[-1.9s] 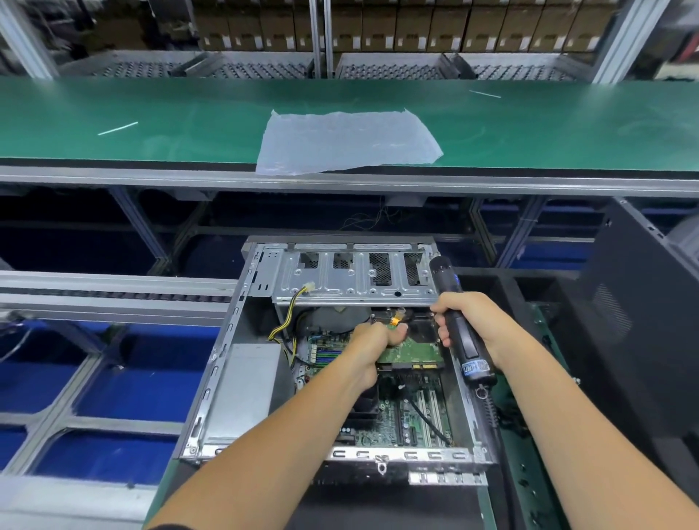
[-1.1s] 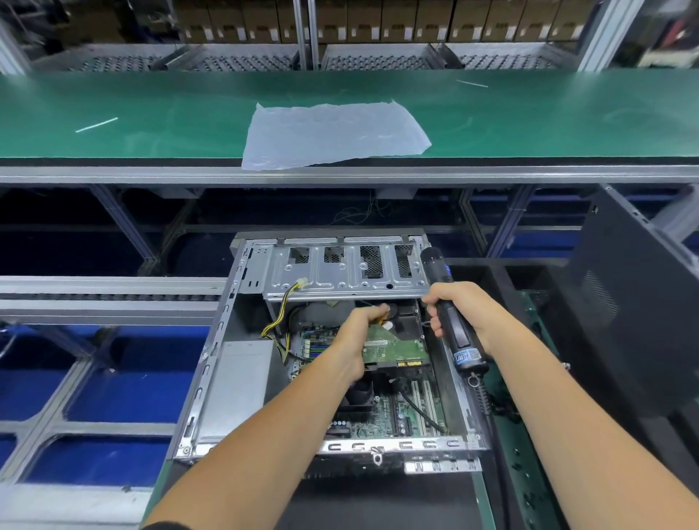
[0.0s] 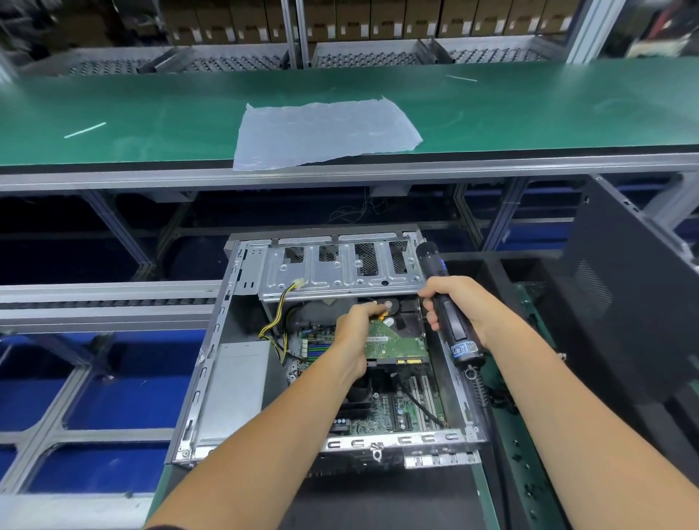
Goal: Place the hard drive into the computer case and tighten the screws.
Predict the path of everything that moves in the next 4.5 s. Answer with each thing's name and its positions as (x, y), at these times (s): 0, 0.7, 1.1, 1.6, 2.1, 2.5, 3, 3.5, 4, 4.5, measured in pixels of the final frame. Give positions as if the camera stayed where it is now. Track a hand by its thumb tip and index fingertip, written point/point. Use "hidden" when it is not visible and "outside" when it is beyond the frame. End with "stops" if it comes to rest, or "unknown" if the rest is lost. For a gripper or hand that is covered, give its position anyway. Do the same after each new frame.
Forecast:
hard drive with green circuit board: (395, 340) (397, 333) (395, 329) (397, 324) (397, 324) (401, 322) (401, 322) (398, 320) (398, 319) (399, 314)
black corded electric screwdriver: (448, 307) (447, 308) (446, 307) (447, 307) (431, 296) (437, 296) stops
left hand: (391, 305)/(386, 310) (385, 300)/(388, 312) (384, 300)/(390, 308) (382, 303)/(387, 310) (371, 288)/(364, 302) (389, 291)/(371, 304) (408, 344)/(384, 309) (395, 308)/(379, 310) (392, 306)/(368, 308) (399, 302)/(376, 302)
right hand: (420, 297)/(427, 297) (419, 297)/(426, 298) (419, 297)/(426, 298) (417, 296)/(425, 300) (405, 289)/(410, 291) (411, 285)/(415, 288) stops

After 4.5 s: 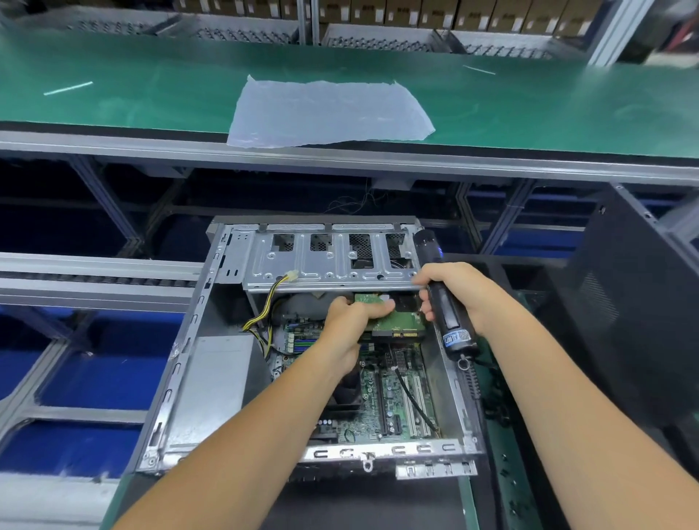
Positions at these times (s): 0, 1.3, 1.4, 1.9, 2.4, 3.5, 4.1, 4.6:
hard drive with green circuit board: (395, 317) (392, 315) (392, 312) (389, 311) (384, 310) (380, 296) (384, 295) (392, 309)
black corded electric screwdriver: (442, 296) (443, 317) (442, 318) hidden hidden hidden hidden hidden
left hand: (397, 305)/(372, 302) (385, 294)/(362, 295) (385, 292)/(358, 293) (391, 337)/(353, 293) (385, 333)/(349, 293) (382, 295)/(358, 311) (380, 293)/(355, 308) (381, 305)/(368, 316)
right hand: (412, 284)/(415, 287) (435, 314)/(441, 322) (432, 317)/(433, 323) (432, 319)/(433, 321) (430, 319)/(433, 322) (392, 308)/(415, 238) (415, 301)/(427, 254) (421, 314)/(438, 273)

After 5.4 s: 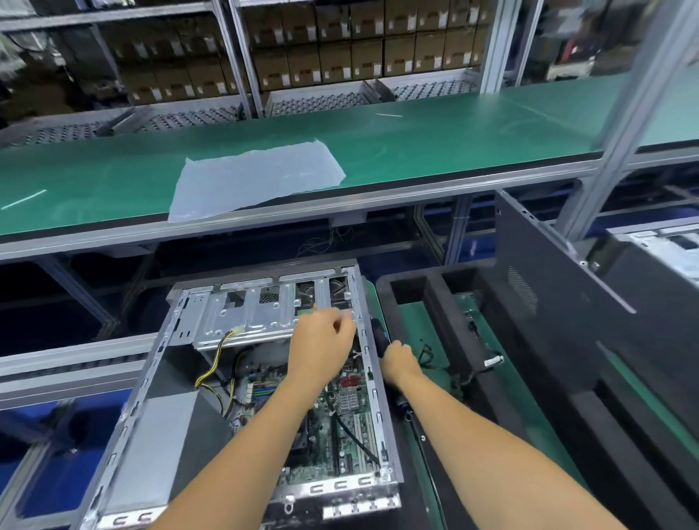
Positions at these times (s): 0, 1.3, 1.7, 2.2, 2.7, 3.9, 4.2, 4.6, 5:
black corded electric screwdriver: (387, 355) (515, 412) (514, 412) (510, 410) (520, 335) (324, 227) (339, 223) (341, 225) (335, 210)
small screw: hidden hidden hidden hidden hidden (287, 306) (297, 300) (295, 299) (286, 290)
left hand: (346, 312)/(332, 340) (477, 431)/(474, 424) (464, 438)/(467, 429) (468, 428)/(471, 424) (465, 323)/(481, 316) (285, 292)/(291, 297) (291, 293)/(293, 293) stops
right hand: (379, 355)/(395, 348) (497, 407)/(498, 399) (494, 407)/(498, 400) (491, 406)/(493, 401) (501, 315)/(489, 293) (318, 192)/(319, 202) (313, 192)/(328, 205) (319, 190)/(332, 207) (314, 175)/(324, 196)

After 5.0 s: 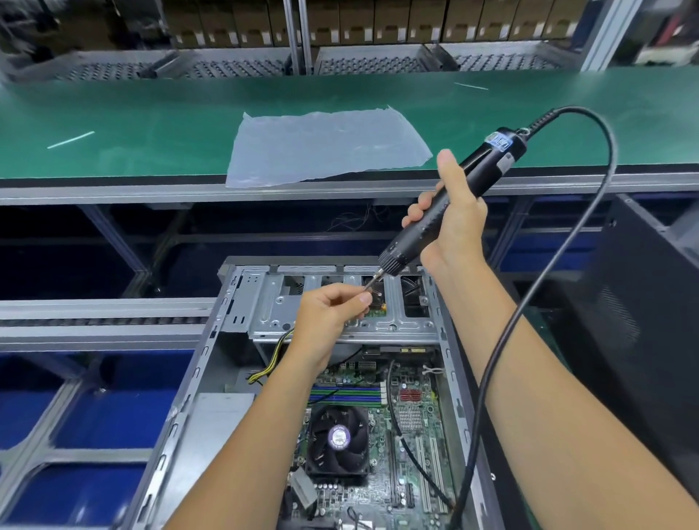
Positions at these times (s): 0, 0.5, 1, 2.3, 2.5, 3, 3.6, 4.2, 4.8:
black corded electric screwdriver: (449, 204) (436, 201) (410, 192) (374, 207) (372, 208) (373, 213) (442, 190) outside (639, 418)
left hand: (368, 298)/(372, 293) (356, 292)/(366, 291) (344, 286)/(352, 279) (349, 292)/(357, 289) (349, 291)/(356, 289) (358, 295)/(359, 291) (360, 301)/(360, 309) (570, 394)/(572, 403) (518, 436)/(516, 416)
right hand: (432, 156)/(437, 184) (416, 156)/(427, 177) (373, 166)/(387, 181) (342, 197)/(356, 212) (342, 204)/(354, 217) (334, 205)/(352, 220) (399, 166)/(409, 189) outside (605, 398)/(619, 423)

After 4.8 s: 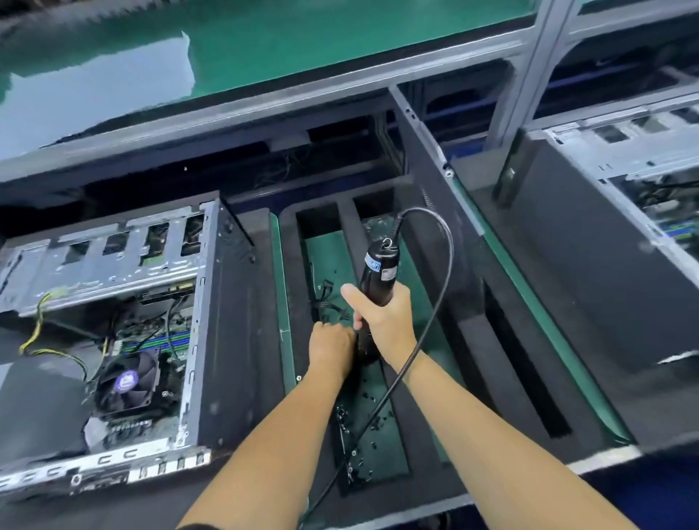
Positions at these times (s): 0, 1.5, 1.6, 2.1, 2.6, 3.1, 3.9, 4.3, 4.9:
black corded electric screwdriver: (376, 297) (238, 51) (162, 30) outside (45, 94) (111, 130) (113, 135) (112, 140) (235, 170)
small screw: hidden hidden (196, 212) (84, 228) (154, 222) (162, 231) (163, 236) (164, 235) hidden
left hand: (340, 340)/(344, 323) (239, 206)/(240, 205) (191, 212)/(193, 209) (80, 230)/(83, 224) (141, 217)/(153, 210) (193, 236)/(199, 226) (190, 233)/(195, 228) (191, 232)/(194, 230) (232, 229)/(235, 237)
right hand: (345, 288)/(360, 307) outside/(184, 21) outside outside outside/(17, 78) (79, 116)/(85, 131) (81, 127)/(95, 142) (79, 135)/(95, 152) (195, 136)/(213, 170)

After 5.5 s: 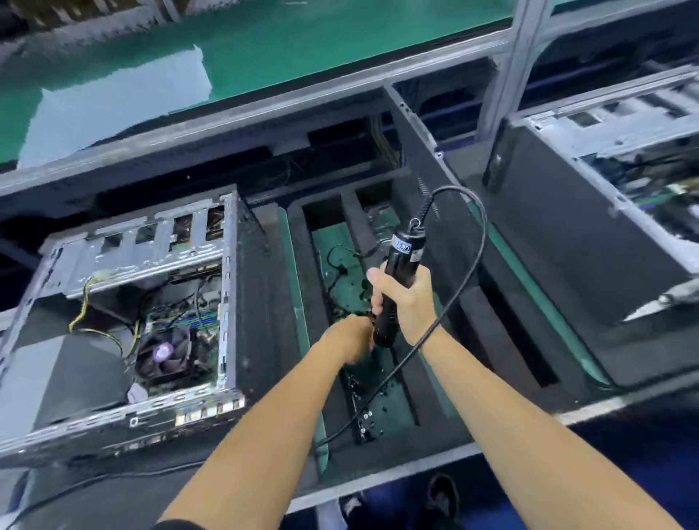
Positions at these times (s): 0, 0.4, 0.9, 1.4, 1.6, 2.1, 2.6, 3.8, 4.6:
black corded electric screwdriver: (398, 286) (386, 288) (386, 283) (402, 266) (401, 260) (363, 123) (90, 70) (87, 115) (79, 160)
small screw: hidden hidden hidden hidden hidden hidden (163, 207) (147, 229) hidden
left hand: (361, 340)/(365, 336) (358, 355)/(359, 356) (358, 364)/(368, 356) (363, 359)/(370, 342) (372, 343)/(366, 337) (332, 220)/(338, 210) (159, 202)/(161, 197) (140, 234)/(145, 228) (125, 228)/(135, 232)
right hand: (367, 271)/(380, 291) (359, 280)/(371, 292) (361, 272)/(372, 286) (374, 251)/(386, 270) (370, 245)/(383, 266) (316, 100)/(336, 134) (33, 14)/(51, 55) (34, 86)/(69, 106) (41, 148)/(59, 166)

